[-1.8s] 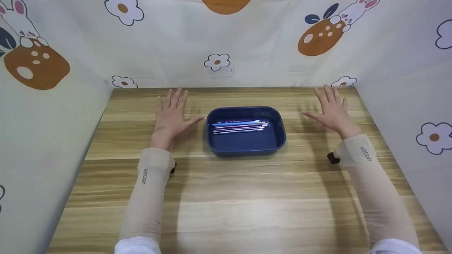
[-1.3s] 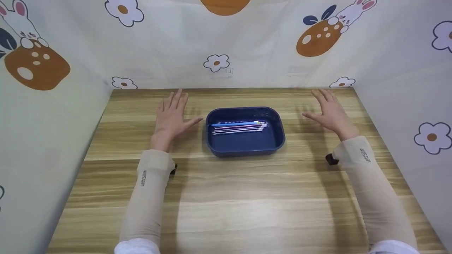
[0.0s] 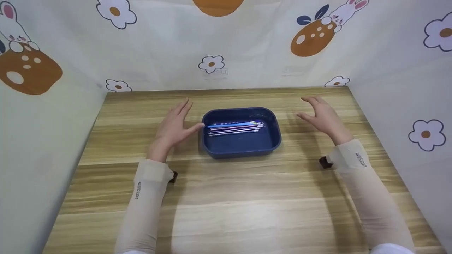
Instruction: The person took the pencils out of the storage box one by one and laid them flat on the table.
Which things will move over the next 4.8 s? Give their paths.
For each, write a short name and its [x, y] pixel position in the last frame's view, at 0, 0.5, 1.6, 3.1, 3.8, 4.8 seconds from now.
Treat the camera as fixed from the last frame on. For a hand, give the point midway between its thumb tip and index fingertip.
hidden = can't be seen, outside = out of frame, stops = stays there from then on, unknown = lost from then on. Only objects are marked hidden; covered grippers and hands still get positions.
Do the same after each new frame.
left hand: [195, 114] [200, 119] [210, 134] stops
right hand: [297, 108] [295, 108] [284, 112] [260, 119] [242, 132] [231, 141]

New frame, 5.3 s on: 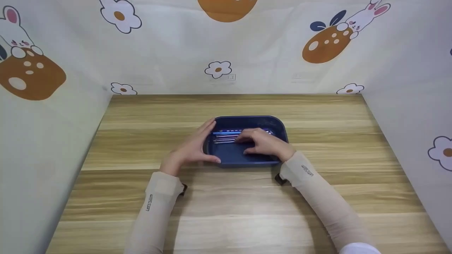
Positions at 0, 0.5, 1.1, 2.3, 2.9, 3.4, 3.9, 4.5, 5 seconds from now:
teal pencil: [239, 142] [240, 142] [244, 146] [243, 145] [247, 141] [247, 138] [248, 138] [253, 139] [261, 142]
right hand: [236, 149] [236, 146] [240, 147] [240, 146] [241, 141] [243, 140] [246, 139] [253, 141] [261, 143]

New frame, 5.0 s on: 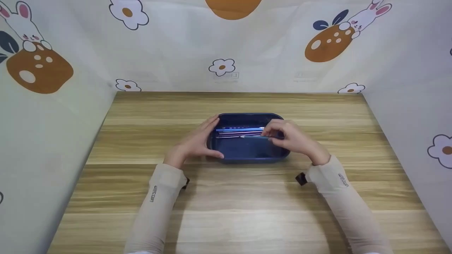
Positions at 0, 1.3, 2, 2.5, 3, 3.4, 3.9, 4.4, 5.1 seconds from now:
teal pencil: [264, 138] [283, 144] [293, 147] [299, 148] [306, 148] [313, 149] [322, 151] [323, 154] [321, 156]
right hand: [264, 139] [283, 147] [292, 150] [299, 152] [305, 151] [313, 152] [322, 154] [323, 158] [320, 158]

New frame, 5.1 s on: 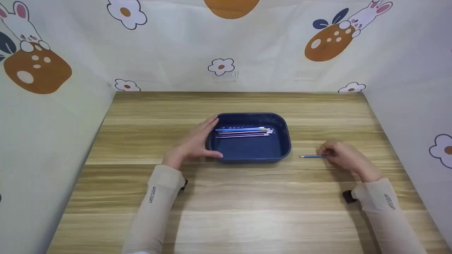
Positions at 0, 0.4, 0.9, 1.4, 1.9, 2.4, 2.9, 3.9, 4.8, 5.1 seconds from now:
right hand: [320, 158] [320, 155] [319, 155] [318, 154] [315, 152] [311, 150] [304, 148] [289, 146] [276, 142] [272, 142]

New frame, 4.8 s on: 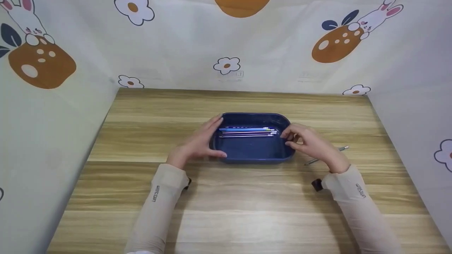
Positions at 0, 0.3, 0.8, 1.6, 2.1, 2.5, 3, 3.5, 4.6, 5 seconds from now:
dark purple pencil: [246, 136] [246, 136] [246, 136] [246, 136] [246, 136] [248, 137] [249, 142] [248, 143] [251, 144] [254, 145]
right hand: [281, 143] [276, 143] [267, 143] [253, 141] [249, 141] [251, 141] [253, 142] [251, 144] [255, 145] [260, 145]

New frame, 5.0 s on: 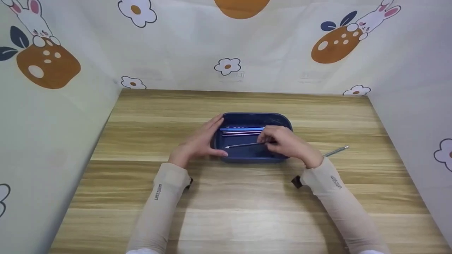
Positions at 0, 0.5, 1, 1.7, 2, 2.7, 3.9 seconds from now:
dark purple pencil: [254, 144] [260, 147] [271, 149] [283, 154] [287, 155] [297, 159] [323, 159]
right hand: [260, 145] [266, 148] [278, 150] [290, 157] [295, 158] [304, 162] [329, 163]

